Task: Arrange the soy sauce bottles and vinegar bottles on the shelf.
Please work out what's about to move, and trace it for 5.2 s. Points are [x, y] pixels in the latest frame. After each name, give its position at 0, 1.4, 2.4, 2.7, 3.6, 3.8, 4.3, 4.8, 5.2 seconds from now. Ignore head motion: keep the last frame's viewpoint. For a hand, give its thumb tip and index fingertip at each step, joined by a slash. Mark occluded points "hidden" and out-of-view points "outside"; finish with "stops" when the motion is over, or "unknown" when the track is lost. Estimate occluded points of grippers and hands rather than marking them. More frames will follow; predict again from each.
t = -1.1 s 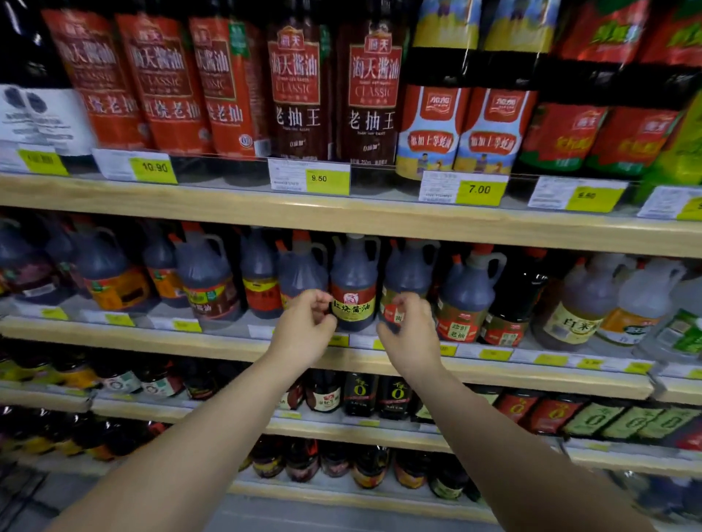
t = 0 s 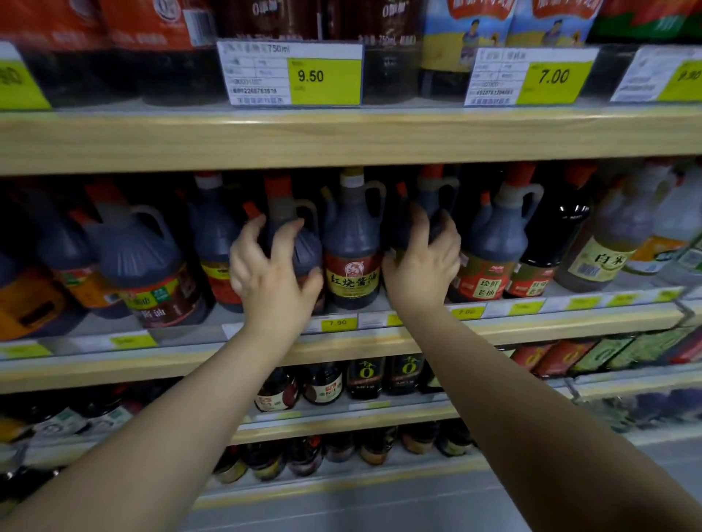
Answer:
left hand: [313, 272]/[297, 226] [379, 257]/[366, 200] [234, 283]/[220, 223] [249, 270]/[237, 206] [255, 277]/[238, 224] [258, 277]/[239, 223] [240, 285]/[238, 221] [66, 379]/[68, 325] [74, 298]/[55, 227]
right hand: [391, 255]/[417, 210] [393, 279]/[412, 227] [284, 287]/[293, 237] [273, 302]/[286, 243] [275, 283]/[285, 224] [277, 288]/[287, 230] [283, 286]/[283, 227] [137, 327]/[168, 297] [125, 314]/[131, 263]

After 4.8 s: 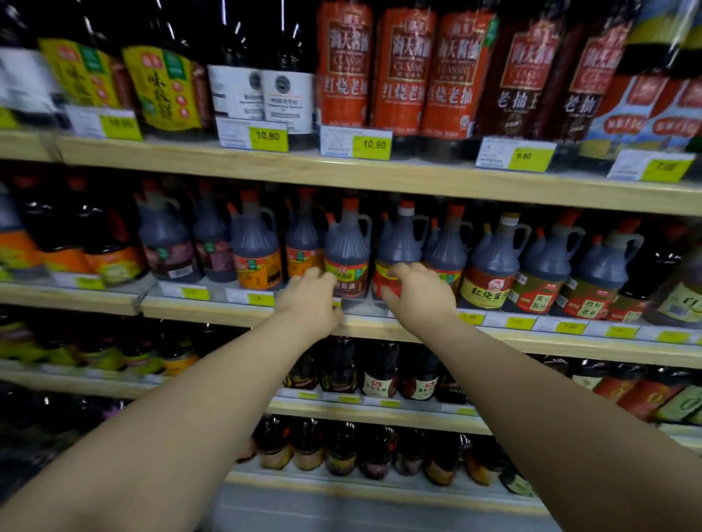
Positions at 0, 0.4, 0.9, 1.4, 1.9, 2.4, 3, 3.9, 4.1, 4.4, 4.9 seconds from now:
left hand: [338, 306]/[331, 278] [313, 267]/[315, 222] [316, 257]/[319, 215] [322, 266]/[319, 225] [314, 285]/[320, 239] [191, 296]/[195, 285] [196, 254]/[202, 213] [218, 240]/[230, 202] [220, 240]/[230, 200] [227, 247]/[227, 203] [226, 255]/[226, 211]
right hand: [383, 282]/[393, 270] [339, 283]/[349, 251] [333, 285]/[347, 248] [337, 283]/[349, 248] [343, 271]/[347, 239] [255, 303]/[264, 299] [223, 275]/[238, 239] [237, 259]/[245, 226] [238, 267]/[246, 234] [236, 272]/[247, 238] [242, 255]/[251, 224]

